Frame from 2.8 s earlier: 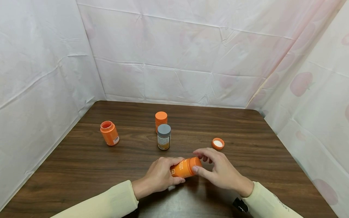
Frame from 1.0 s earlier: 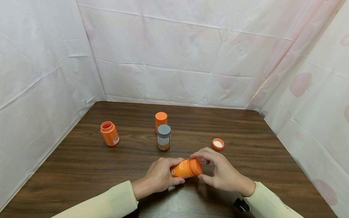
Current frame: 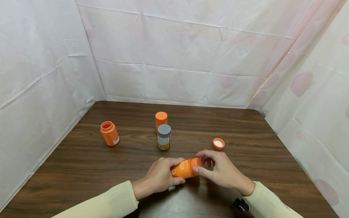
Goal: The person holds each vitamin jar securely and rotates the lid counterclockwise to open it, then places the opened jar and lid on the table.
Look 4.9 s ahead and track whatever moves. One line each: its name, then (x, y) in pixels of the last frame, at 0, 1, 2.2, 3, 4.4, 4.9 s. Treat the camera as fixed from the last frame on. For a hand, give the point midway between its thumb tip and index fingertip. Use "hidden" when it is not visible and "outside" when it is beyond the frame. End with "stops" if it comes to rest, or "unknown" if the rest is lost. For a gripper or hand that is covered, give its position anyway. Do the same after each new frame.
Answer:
orange vitamin jar: (182, 170) (182, 169) (180, 166) (179, 166) (174, 162) (171, 160)
orange jar lid: (197, 165) (199, 165) (204, 163) (204, 162) (210, 158) (214, 154)
left hand: (186, 174) (186, 174) (182, 172) (181, 172) (176, 167) (173, 164)
right hand: (194, 165) (195, 168) (201, 166) (203, 164) (212, 161) (215, 158)

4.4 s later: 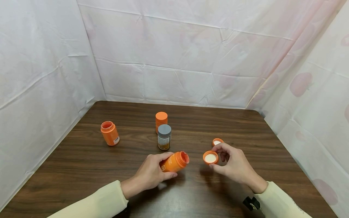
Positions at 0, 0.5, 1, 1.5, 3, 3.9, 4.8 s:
orange vitamin jar: (174, 162) (171, 160) (168, 158) (165, 157) (155, 154) (146, 151) (133, 146)
orange jar lid: (210, 157) (214, 154) (218, 151) (223, 148) (233, 143) stops
left hand: (177, 167) (173, 164) (171, 163) (167, 161) (157, 158) (148, 154) (133, 149)
right hand: (212, 161) (215, 158) (220, 154) (225, 151) (235, 144) (234, 148) (236, 139)

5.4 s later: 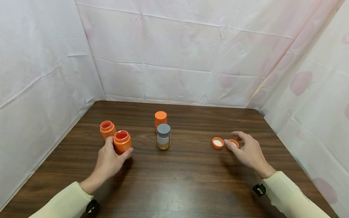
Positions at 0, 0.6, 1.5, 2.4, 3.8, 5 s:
orange vitamin jar: (123, 144) (115, 143) (111, 147) (109, 149) hidden (109, 149)
left hand: (122, 146) (114, 146) (110, 149) (109, 146) (130, 131) (154, 139)
right hand: (228, 139) (218, 143) (208, 154) (205, 161) (205, 161) (203, 165)

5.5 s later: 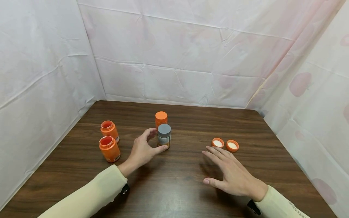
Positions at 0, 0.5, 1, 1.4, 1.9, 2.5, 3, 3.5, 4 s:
vitamin jar with gray lid: (164, 137) (164, 137) (164, 137) (164, 137) (163, 138) (163, 143) (162, 147) (162, 151) (165, 154)
left hand: (161, 139) (163, 138) (165, 137) (165, 137) (165, 137) (164, 141) (164, 146) (164, 152) (167, 156)

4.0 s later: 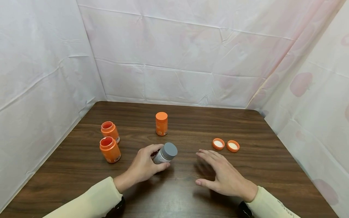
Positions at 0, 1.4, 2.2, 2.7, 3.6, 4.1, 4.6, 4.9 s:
vitamin jar with gray lid: (165, 154) (177, 163) (182, 165) stops
left hand: (167, 157) (179, 168) (184, 171) (184, 173) stops
right hand: (195, 169) (193, 164) (189, 165) (186, 165) stops

